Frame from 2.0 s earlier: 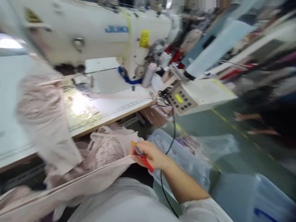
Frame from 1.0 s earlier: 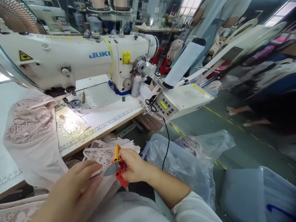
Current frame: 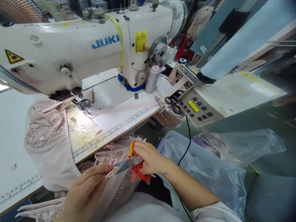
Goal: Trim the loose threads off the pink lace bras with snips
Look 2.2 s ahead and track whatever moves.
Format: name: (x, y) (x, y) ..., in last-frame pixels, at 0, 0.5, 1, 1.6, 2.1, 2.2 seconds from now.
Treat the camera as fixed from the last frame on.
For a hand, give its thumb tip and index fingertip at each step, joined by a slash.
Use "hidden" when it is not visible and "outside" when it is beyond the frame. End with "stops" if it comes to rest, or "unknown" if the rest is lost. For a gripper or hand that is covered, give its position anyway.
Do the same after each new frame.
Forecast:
red and yellow scissors: (131, 163) (128, 165) (129, 165) (128, 169) (134, 169) (134, 169)
pink lace bra: (109, 194) (107, 199) (106, 199) (104, 204) outside outside
left hand: (101, 178)/(110, 177) (100, 178)/(106, 183) (102, 179)/(104, 186) (102, 180)/(102, 189) (102, 217)/(104, 195) outside/(105, 201)
right hand: (131, 166)/(134, 160) (125, 173)/(133, 163) (129, 169)/(138, 165) (124, 181)/(130, 169) (130, 174)/(139, 172) (130, 173)/(140, 172)

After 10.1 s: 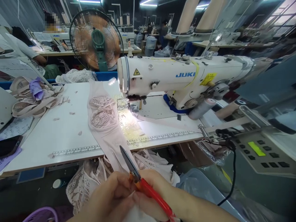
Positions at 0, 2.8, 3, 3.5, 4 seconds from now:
red and yellow scissors: (140, 181) (150, 181) (158, 185) (158, 157) (145, 155)
pink lace bra: (136, 215) (120, 202) (119, 199) (142, 194) (136, 195)
left hand: (131, 197)/(130, 192) (105, 165)/(100, 161) (108, 162)/(106, 149) (130, 165)/(129, 139) (132, 170)/(130, 174)
right hand: (137, 200)/(144, 197) (149, 191)/(158, 186) (154, 198)/(159, 191) (143, 168)/(147, 160) (130, 162)/(133, 160)

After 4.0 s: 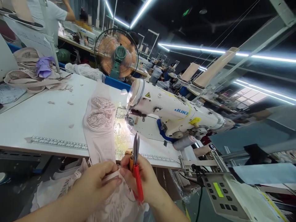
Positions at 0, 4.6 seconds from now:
red and yellow scissors: (136, 166) (120, 165)
pink lace bra: (99, 117) (71, 161)
right hand: (121, 169)/(124, 168) (111, 166)/(113, 155)

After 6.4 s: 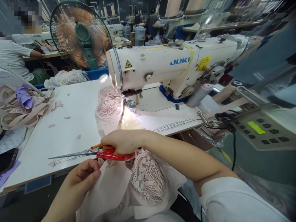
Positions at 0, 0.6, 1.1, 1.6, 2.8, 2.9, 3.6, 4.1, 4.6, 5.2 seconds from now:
red and yellow scissors: (97, 154) (90, 153) (96, 151) (116, 177) (123, 183) (145, 171) (133, 178) (131, 171) (128, 162) (124, 149)
pink lace bra: (132, 185) (130, 184) (129, 188) (98, 197) (113, 208) (124, 202) (119, 210) (103, 211) (109, 210) (120, 194)
left hand: (101, 169)/(97, 174) (100, 164)/(95, 170) (98, 165)/(101, 169) (85, 166)/(87, 175) unknown
right hand: (110, 160)/(112, 152) (105, 159)/(108, 152) (102, 164)/(104, 153) (117, 196)/(132, 186) (113, 211)/(122, 199) (130, 179)/(140, 179) (134, 180)/(142, 174) (133, 178)/(141, 169) unknown

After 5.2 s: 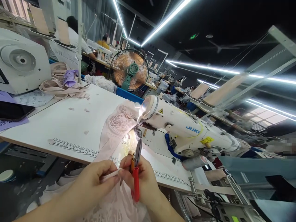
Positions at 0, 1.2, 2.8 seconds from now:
red and yellow scissors: (136, 166) (125, 186) (125, 192)
pink lace bra: (116, 207) (98, 202) outside
left hand: (120, 173)/(113, 181) (115, 168)/(105, 172) (100, 190)/(99, 198)
right hand: (119, 173)/(124, 169) (117, 198)/(127, 200) (126, 200)/(139, 195)

